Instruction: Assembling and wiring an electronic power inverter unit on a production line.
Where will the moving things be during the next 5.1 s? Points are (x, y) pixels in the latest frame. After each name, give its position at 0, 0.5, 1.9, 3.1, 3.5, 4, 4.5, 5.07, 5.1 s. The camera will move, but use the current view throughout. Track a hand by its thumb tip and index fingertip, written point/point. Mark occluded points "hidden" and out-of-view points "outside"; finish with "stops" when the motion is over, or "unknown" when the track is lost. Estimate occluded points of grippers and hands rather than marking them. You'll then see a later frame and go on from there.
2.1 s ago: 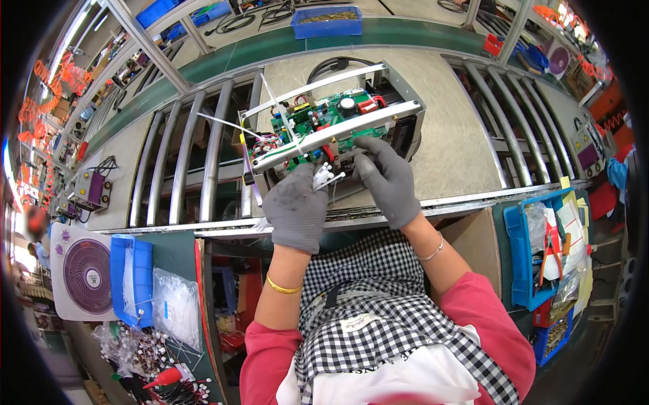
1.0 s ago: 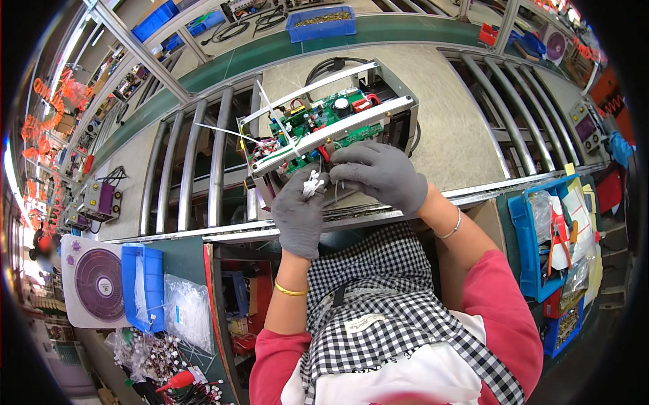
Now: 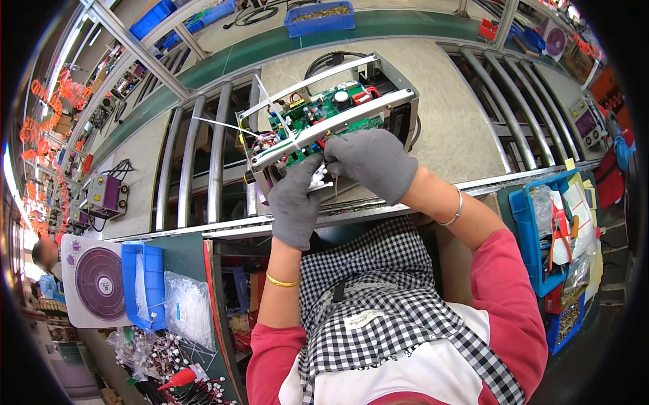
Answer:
open grey and purple inverter unit: (327, 126) (327, 127) (346, 117) (430, 109) (482, 115) (493, 118) (484, 99) stops
bunch of white cable ties: (319, 179) (352, 199) (329, 170) (359, 170) (420, 160) (407, 166) (418, 160) (448, 146) (448, 146)
single white cable tie: (334, 180) (334, 157) (350, 153) (514, 113) stops
left hand: (320, 181)/(319, 155) (344, 194)/(347, 173) (337, 166)/(309, 122) (388, 169)/(363, 130) (433, 165)/(431, 135) (424, 172)/(429, 167) (425, 165)/(426, 160) (450, 157)/(446, 115) (451, 156)/(446, 113)
right hand: (331, 167)/(336, 154) (344, 160)/(347, 147) (384, 123)/(404, 145) (357, 227)/(358, 224) (419, 184)/(419, 175) (459, 155)/(460, 156) (430, 154)/(428, 139) (464, 148)/(464, 132) (463, 147)/(463, 132)

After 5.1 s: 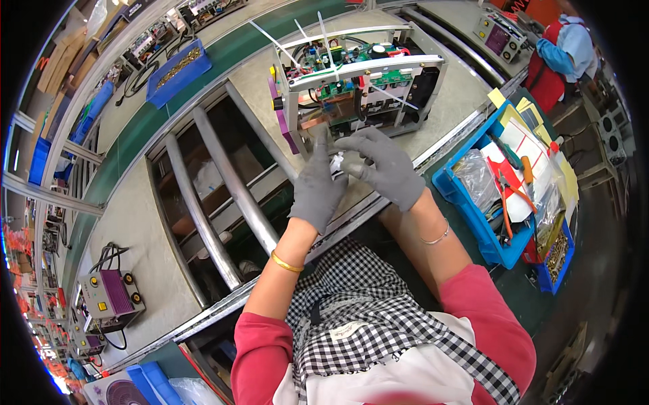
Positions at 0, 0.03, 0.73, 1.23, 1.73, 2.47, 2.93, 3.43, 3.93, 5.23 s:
open grey and purple inverter unit: (357, 89) (357, 89) (357, 87) (353, 87) (353, 85) (358, 82) (357, 83) (360, 79) (357, 81) (381, 72)
bunch of white cable ties: (337, 164) (337, 164) (333, 153) (338, 154) hidden hidden hidden hidden hidden (123, 313)
left hand: (344, 174)/(320, 130) (344, 173)/(320, 128) (324, 92)/(322, 91) (308, 96)/(321, 101) (298, 87)/(315, 89) (309, 92)/(318, 87) (312, 96)/(322, 87) (309, 101)/(320, 97) (301, 99)/(316, 91) (122, 301)/(120, 309)
right hand: (348, 169)/(343, 147) (346, 168)/(342, 148) (394, 138)/(399, 133) (370, 134)/(377, 132) (332, 112)/(338, 110) (334, 107)/(342, 106) (330, 110)/(340, 109) (325, 111)/(329, 108) (327, 116)/(325, 108) (315, 89)/(317, 71)

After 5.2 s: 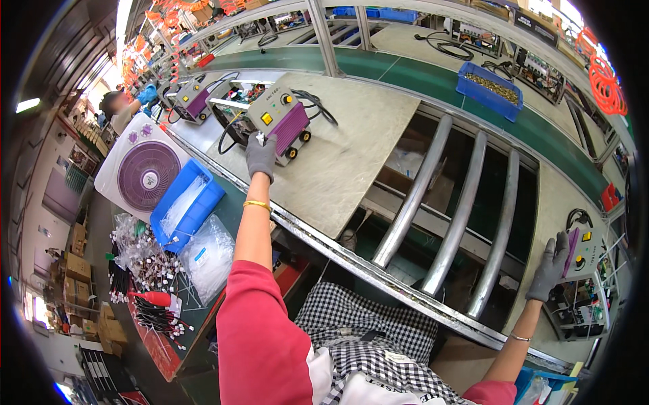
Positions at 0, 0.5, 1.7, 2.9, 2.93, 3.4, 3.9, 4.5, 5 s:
open grey and purple inverter unit: (260, 117) (321, 139) (444, 226) stops
bunch of white cable ties: (261, 139) (346, 187) (303, 153) (429, 79) (424, 80) (364, 145) (398, 82) (399, 78) (409, 84)
coiled black power cord: (312, 105) (312, 105) (312, 105) (427, 136) (427, 136) (429, 136) (426, 130) (426, 127) (434, 131)
single white cable tie: hidden hidden hidden hidden hidden hidden (442, 51) (419, 70) (437, 79)
left hand: (275, 135)/(262, 134) (354, 187)/(343, 168) (327, 155)/(331, 149) (439, 95)/(424, 96) (436, 98)/(420, 101) (430, 103)/(421, 108) (419, 91)/(414, 92) (417, 84)/(418, 90) (430, 92)/(426, 99)
right hand: (553, 241)/(562, 231) (435, 229)/(446, 206) (521, 187)/(521, 184) (440, 97)/(436, 81) (439, 101)/(435, 85) (418, 91)/(419, 78) (466, 35)/(466, 39) (411, 108)/(414, 118) (438, 76)/(438, 68)

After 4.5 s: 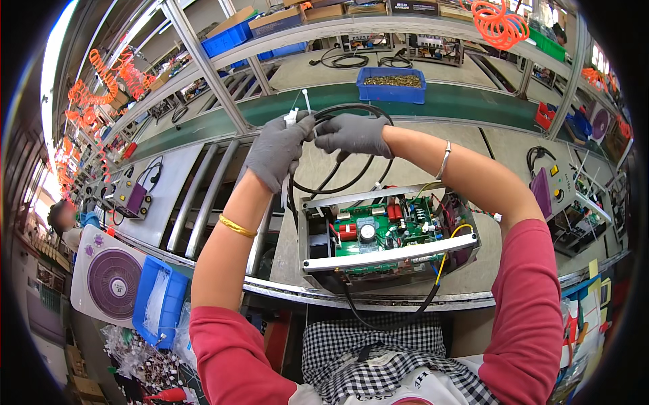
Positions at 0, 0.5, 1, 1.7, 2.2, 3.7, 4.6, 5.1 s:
bunch of white cable ties: (291, 118) (302, 120) (302, 118) (293, 112) (378, 122) (406, 156) stops
coiled black power cord: (338, 150) (346, 151) (343, 151) (347, 159) (327, 168) stops
single white cable tie: (307, 102) (325, 103) (321, 111) (312, 112) hidden hidden (315, 145) (315, 145)
single white cable tie: hidden hidden hidden hidden hidden (418, 145) (418, 185) (415, 183)
left hand: (309, 117)/(314, 121) (323, 119)/(324, 126) (321, 117)/(320, 129) (315, 115)/(319, 114) (389, 136)/(385, 122) (417, 175)/(408, 181) (423, 173)/(416, 169) (412, 171)/(410, 170)
right hand: (313, 141)/(320, 148) (325, 101)/(324, 92) (321, 128)/(321, 110) (325, 113)/(329, 111) (406, 109)/(401, 113) (431, 146)/(433, 137) (424, 170)/(427, 153) (421, 163)/(420, 159)

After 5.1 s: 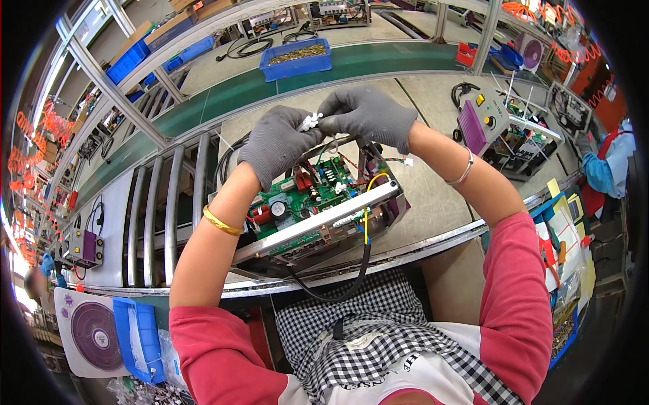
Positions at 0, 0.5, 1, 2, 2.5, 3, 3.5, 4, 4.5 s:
bunch of white cable ties: (310, 122) (311, 127) (315, 148) (299, 118) (295, 114) (299, 117) stops
single white cable tie: (322, 147) (325, 124) (317, 139) (315, 154) (316, 133) (316, 135) (316, 133) (314, 135) (311, 130)
left hand: (316, 136)/(315, 136) (326, 141)/(311, 147) (322, 155)/(315, 146) (323, 130)/(323, 101) (308, 120)/(313, 92) (315, 121)/(316, 98) (323, 128)/(321, 107) (312, 127)/(315, 103) (318, 126)/(318, 109)
right hand: (322, 125)/(322, 122) (314, 109)/(316, 108) (342, 113)/(336, 106) (349, 146)/(341, 138) (367, 172)/(369, 165) (374, 177)/(372, 168) (370, 180)/(373, 171) (354, 181)/(348, 171) (348, 187)/(338, 174)

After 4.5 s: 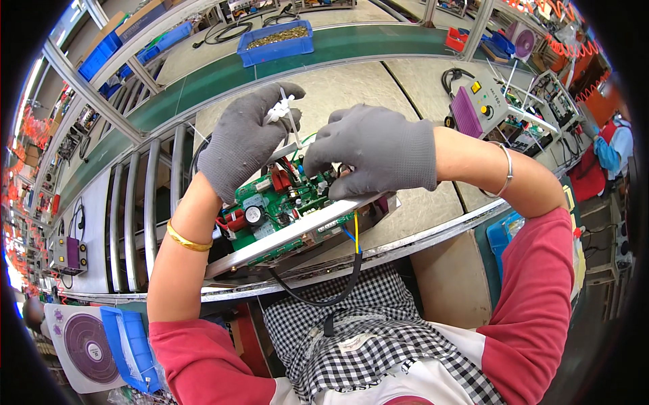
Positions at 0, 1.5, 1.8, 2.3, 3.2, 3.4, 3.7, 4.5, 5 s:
bunch of white cable ties: (280, 108) (307, 127) (306, 119) (294, 115) (295, 115) (269, 100) (265, 103) (273, 100) (283, 130)
single white cable tie: (291, 119) (324, 170) (329, 150) (302, 149) (297, 150) (295, 118) (291, 118) (293, 116) (288, 128)
left hand: (299, 115)/(299, 95) (325, 138)/(316, 138) (326, 128)/(317, 134) (315, 126)/(310, 125) (315, 126)/(308, 128) (293, 104)/(290, 105) (291, 105)/(286, 107) (296, 106)/(289, 107) (300, 131)/(277, 140)
right hand: (335, 184)/(323, 169) (366, 161)/(359, 156) (368, 168)/(360, 153) (336, 143)/(330, 126) (345, 155)/(339, 149) (348, 151)/(341, 148) (348, 156)/(342, 152) (349, 165)/(340, 156) (324, 107)/(323, 109)

